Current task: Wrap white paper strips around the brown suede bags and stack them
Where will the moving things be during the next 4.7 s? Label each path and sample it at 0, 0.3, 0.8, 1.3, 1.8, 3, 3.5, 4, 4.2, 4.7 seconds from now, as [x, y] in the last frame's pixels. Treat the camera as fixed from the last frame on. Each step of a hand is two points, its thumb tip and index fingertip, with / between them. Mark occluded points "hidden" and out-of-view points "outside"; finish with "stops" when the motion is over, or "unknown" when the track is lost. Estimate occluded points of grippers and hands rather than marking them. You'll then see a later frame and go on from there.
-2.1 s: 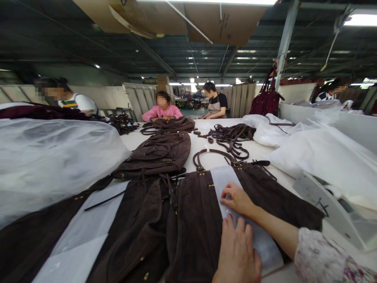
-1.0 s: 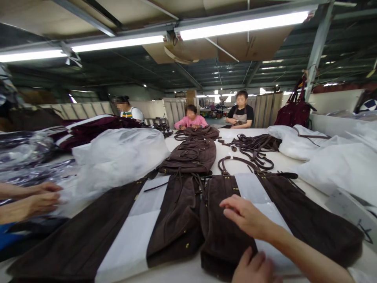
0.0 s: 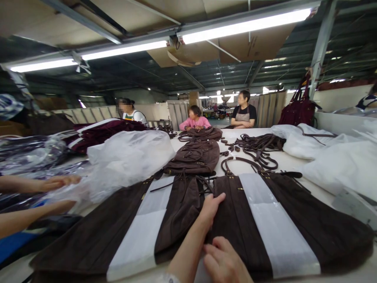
brown suede bag with white paper band: [271, 218] [271, 217] [276, 221] [277, 222] [276, 227] [275, 215] [288, 201] [288, 201] [288, 201] [282, 179]
left hand: [224, 191]/[224, 194] [227, 193]/[226, 192] [228, 204]/[228, 199] [233, 207]/[225, 202] [226, 216]/[224, 212] [240, 191]/[233, 171] [243, 186]/[239, 183] [327, 219]/[334, 200] [323, 212]/[334, 196] [324, 208]/[338, 210]
right hand: [207, 262]/[206, 269] [210, 266]/[209, 278] [242, 247]/[249, 254] [250, 251]/[260, 261] [242, 269]/[235, 245] outside/[216, 262] unknown

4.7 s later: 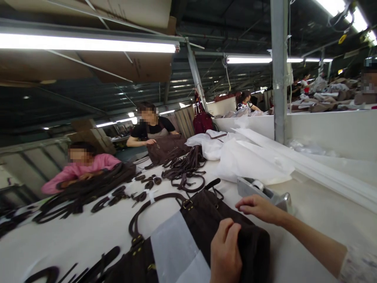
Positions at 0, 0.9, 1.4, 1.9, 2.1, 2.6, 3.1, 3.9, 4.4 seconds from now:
brown suede bag with white paper band: [180, 253] [189, 248] [191, 257] [190, 254] [191, 256] [190, 259] [188, 272] stops
left hand: [235, 235]/[244, 229] [233, 232]/[240, 230] [241, 234]/[241, 224] [247, 242]/[250, 225] [249, 243]/[251, 225] [253, 250]/[262, 233] [262, 263]/[267, 241] [272, 279]/[268, 244] outside/[200, 279]
right hand: [241, 212]/[235, 212] [245, 227]/[242, 227] [246, 232]/[240, 232] [268, 232]/[256, 234] [280, 254]/[263, 242] [267, 235]/[263, 229] [267, 243]/[258, 225] [223, 203]/[219, 198] [260, 244]/[250, 226]

